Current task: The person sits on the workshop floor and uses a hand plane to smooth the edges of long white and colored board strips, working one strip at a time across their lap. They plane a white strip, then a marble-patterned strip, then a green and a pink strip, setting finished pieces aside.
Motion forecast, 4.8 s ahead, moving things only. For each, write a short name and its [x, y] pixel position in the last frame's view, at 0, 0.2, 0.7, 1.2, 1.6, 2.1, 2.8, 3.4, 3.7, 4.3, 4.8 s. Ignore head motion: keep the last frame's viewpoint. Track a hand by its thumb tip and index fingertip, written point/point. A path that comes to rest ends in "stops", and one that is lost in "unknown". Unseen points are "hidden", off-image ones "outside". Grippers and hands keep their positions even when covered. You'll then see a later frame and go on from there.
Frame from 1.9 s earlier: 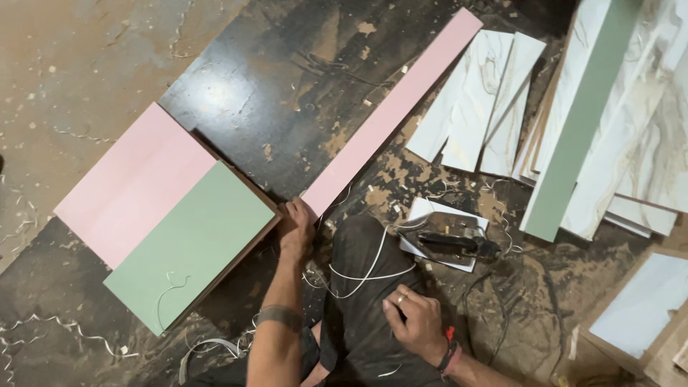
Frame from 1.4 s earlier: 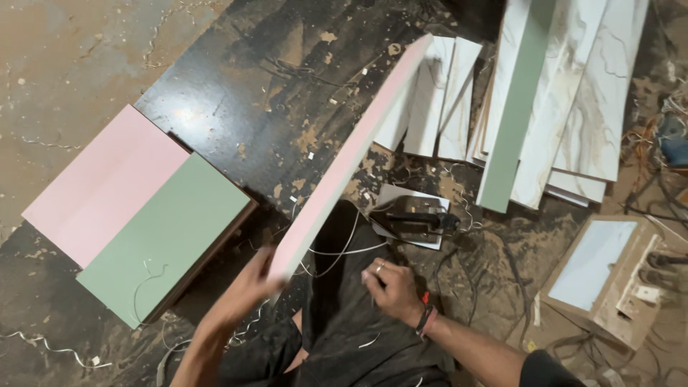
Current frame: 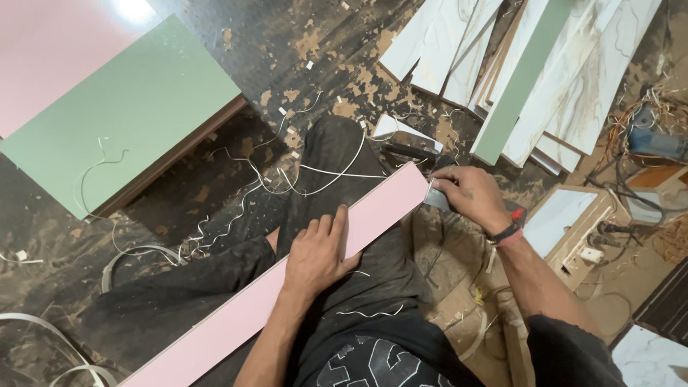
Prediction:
long pink board strip: [274, 290] [270, 289] [268, 291] [259, 300] [251, 304] [247, 312] [265, 291] [234, 304] [207, 306] [186, 339] [200, 335]
slotted metal plane blade: [473, 206] [469, 197] [465, 193] [463, 182] [465, 167] [460, 133] [469, 135] [446, 135] [386, 170] [295, 194] [306, 221]
left hand: [356, 252]/[340, 205] [354, 251]/[337, 203] [357, 251]/[341, 202] [356, 252]/[339, 202] [358, 251]/[340, 203] [358, 255]/[343, 205] [122, 352]/[96, 351] outside/[45, 368] [65, 378]/[29, 361] [116, 353]/[66, 325] [137, 350]/[82, 333]
right hand: [436, 182]/[434, 177] [428, 177]/[425, 174] [433, 171]/[429, 168] [425, 164]/[422, 161] [422, 156]/[419, 153] [416, 158]/[411, 160] [422, 152]/[415, 146] [423, 171]/[410, 175] [363, 204]/[346, 212] [259, 227]/[259, 219] [281, 246]/[273, 245]

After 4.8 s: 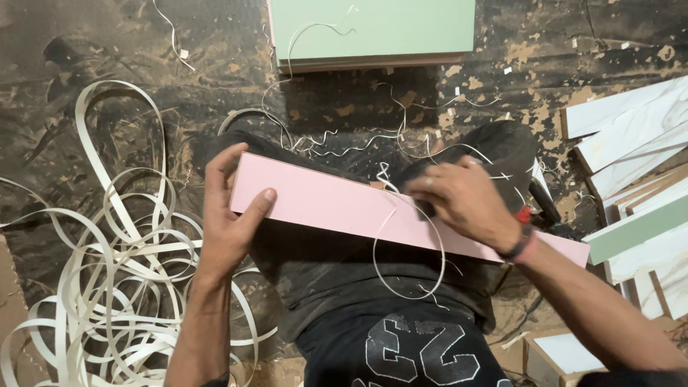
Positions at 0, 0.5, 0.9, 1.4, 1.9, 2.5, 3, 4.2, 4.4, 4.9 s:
long pink board strip: [403, 219] [402, 221] [401, 221] [402, 224] [392, 230] [386, 226] [400, 222] [334, 39] [328, 208] [363, 216]
slotted metal plane blade: [457, 193] [436, 182] [430, 176] [438, 185] [387, 153] [334, 122] [364, 121] [543, 182] [561, 241] [533, 273]
left hand: [273, 193]/[244, 147] [270, 188]/[245, 151] [270, 196]/[245, 157] [271, 196]/[246, 157] [281, 198]/[255, 157] [297, 198]/[263, 165] [297, 193]/[266, 169] [286, 91]/[284, 67] [374, 203]/[370, 185] [436, 244]/[444, 185]
right hand: [417, 198]/[409, 192] [394, 189]/[387, 186] [379, 190]/[372, 186] [391, 191]/[379, 187] [331, 175]/[320, 172] [270, 152]/[266, 151] [318, 157]/[303, 145] [566, 128]/[556, 128] [608, 202]/[600, 203] [544, 236]/[540, 229]

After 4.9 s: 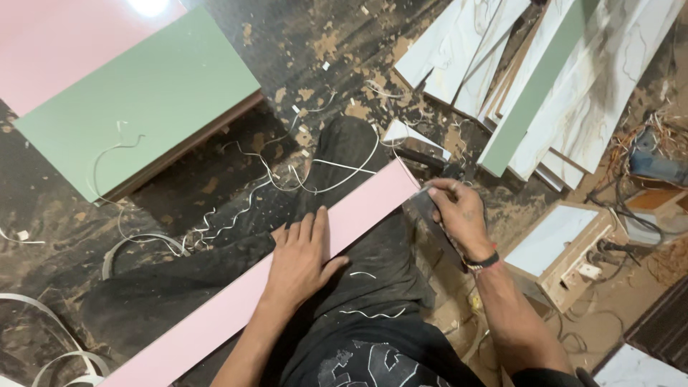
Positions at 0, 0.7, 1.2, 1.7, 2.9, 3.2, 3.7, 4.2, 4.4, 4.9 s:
long pink board strip: [263, 285] [248, 295] [237, 301] [239, 302] [255, 292] [253, 289] [316, 254] [313, 258] [307, 264] [307, 257]
slotted metal plane blade: [443, 228] [453, 183] [448, 162] [453, 154] [454, 126] [431, 117] [345, 198] [322, 205] [247, 215] [179, 219]
left hand: [346, 261]/[318, 209] [341, 248]/[322, 202] [343, 249]/[323, 203] [345, 249]/[325, 203] outside outside [144, 330]/[123, 315] [203, 304]/[160, 280] [211, 304]/[166, 281] [220, 297]/[183, 284]
right hand: [431, 192]/[427, 186] [411, 166]/[410, 161] [407, 151]/[401, 147] [407, 149]/[401, 145] [408, 151]/[403, 148] [404, 155]/[396, 159] [323, 229]/[321, 224] [300, 233]/[295, 230] [217, 261]/[212, 263] [165, 276]/[166, 276]

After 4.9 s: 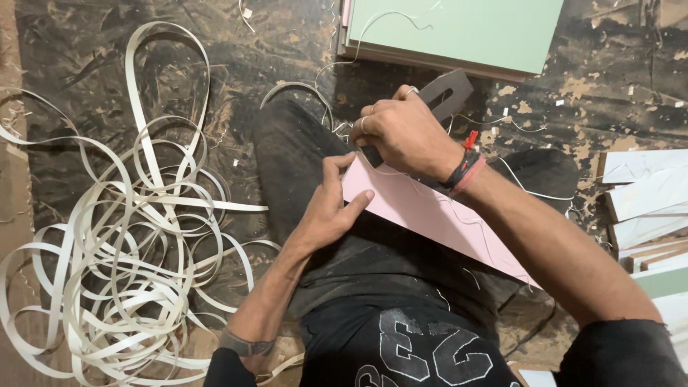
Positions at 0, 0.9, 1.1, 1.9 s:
slotted metal plane blade: [419, 113] [457, 142] [523, 196] [447, 125]
left hand: [370, 193]/[348, 158] [373, 189]/[348, 144] [369, 172]/[358, 139] [380, 191]/[364, 149]
right hand: [362, 141]/[359, 142] [414, 111]/[410, 108] [482, 165]/[481, 160] [382, 143]/[376, 138]

